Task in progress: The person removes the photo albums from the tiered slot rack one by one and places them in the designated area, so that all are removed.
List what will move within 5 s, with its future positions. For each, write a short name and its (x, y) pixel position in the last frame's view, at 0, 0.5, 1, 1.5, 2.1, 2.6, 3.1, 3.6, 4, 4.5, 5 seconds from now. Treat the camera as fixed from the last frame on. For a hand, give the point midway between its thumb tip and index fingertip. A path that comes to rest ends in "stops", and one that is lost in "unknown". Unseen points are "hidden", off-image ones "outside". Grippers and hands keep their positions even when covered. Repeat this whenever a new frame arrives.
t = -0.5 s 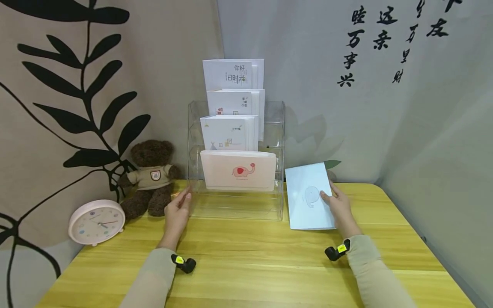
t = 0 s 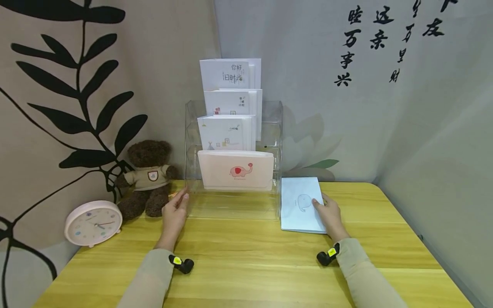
pink elephant photo albums: (236, 171) (236, 171) (236, 171) (236, 171) (236, 171) (236, 171) (232, 172) (225, 177) stops
right hand: (313, 196) (311, 197) (310, 199) (313, 197) (303, 188) (274, 163) (248, 163) (233, 182) (233, 181) stops

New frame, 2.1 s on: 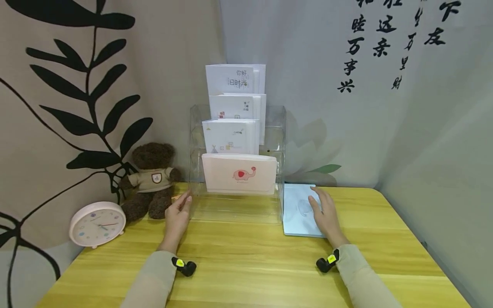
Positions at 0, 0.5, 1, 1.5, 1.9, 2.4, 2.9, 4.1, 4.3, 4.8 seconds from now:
pink elephant photo albums: (240, 175) (240, 175) (237, 175) (229, 181) (229, 180) (228, 179) (227, 179) (250, 149) (262, 152) (310, 161)
right hand: (306, 193) (278, 167) (251, 167) (237, 185) (237, 184) (237, 182) (239, 181) (281, 161) (293, 163) (334, 174)

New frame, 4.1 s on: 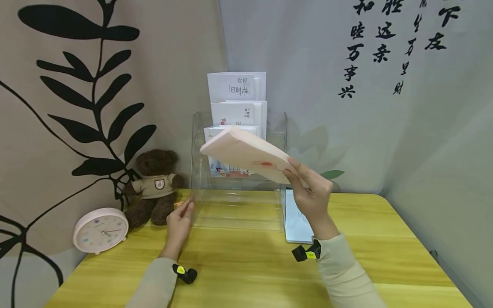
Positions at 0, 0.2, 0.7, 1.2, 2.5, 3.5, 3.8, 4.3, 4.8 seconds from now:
pink elephant photo albums: (250, 156) (263, 158) (310, 167) (340, 170) (356, 214) (350, 219) stops
right hand: (281, 167) (294, 169) (335, 180) (362, 183) (376, 216) (366, 222) (366, 223) (364, 225) (364, 226)

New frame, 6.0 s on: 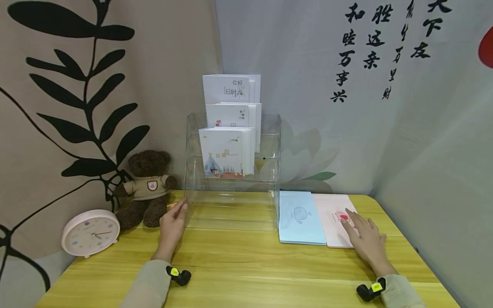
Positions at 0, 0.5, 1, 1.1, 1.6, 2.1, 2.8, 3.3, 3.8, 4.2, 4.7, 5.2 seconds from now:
white photo albums with tent picture: (227, 153) (227, 153) (227, 153) (227, 153) (227, 153) (227, 153) (225, 155) (221, 161) (222, 163) (230, 166) stops
right hand: (340, 216) (331, 211) (317, 207) (314, 203) (289, 177) (241, 138) (224, 142) (220, 159) (223, 166) (237, 173) (239, 180) (245, 174)

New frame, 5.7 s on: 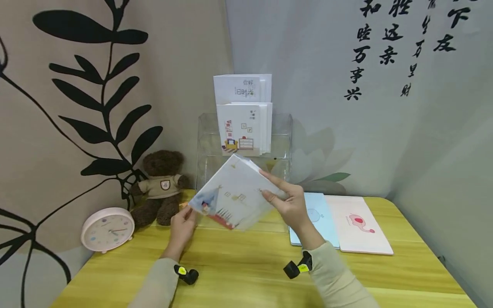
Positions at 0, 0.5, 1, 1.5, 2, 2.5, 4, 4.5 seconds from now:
white photo albums with tent picture: (235, 192) (224, 263) (231, 264) (228, 265) stops
right hand: (255, 185) (233, 232) (238, 232) (236, 234) (234, 235) (232, 236) (232, 232) (232, 210)

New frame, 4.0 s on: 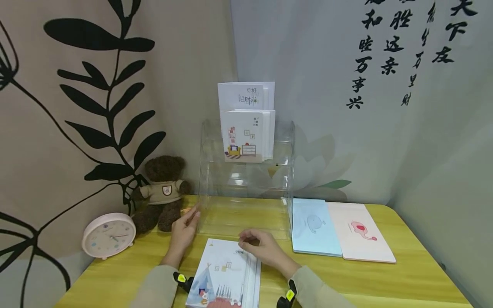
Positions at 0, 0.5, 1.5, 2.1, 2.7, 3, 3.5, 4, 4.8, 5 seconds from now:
white photo albums with room picture: (248, 136) (248, 136) (248, 136) (248, 136) (246, 140) (245, 142) (245, 143) (244, 146) (245, 139) (248, 138)
right hand: (234, 239) (235, 216) (247, 155) (251, 115) (242, 129) (239, 136) (241, 143) (241, 148) (245, 143) (249, 143)

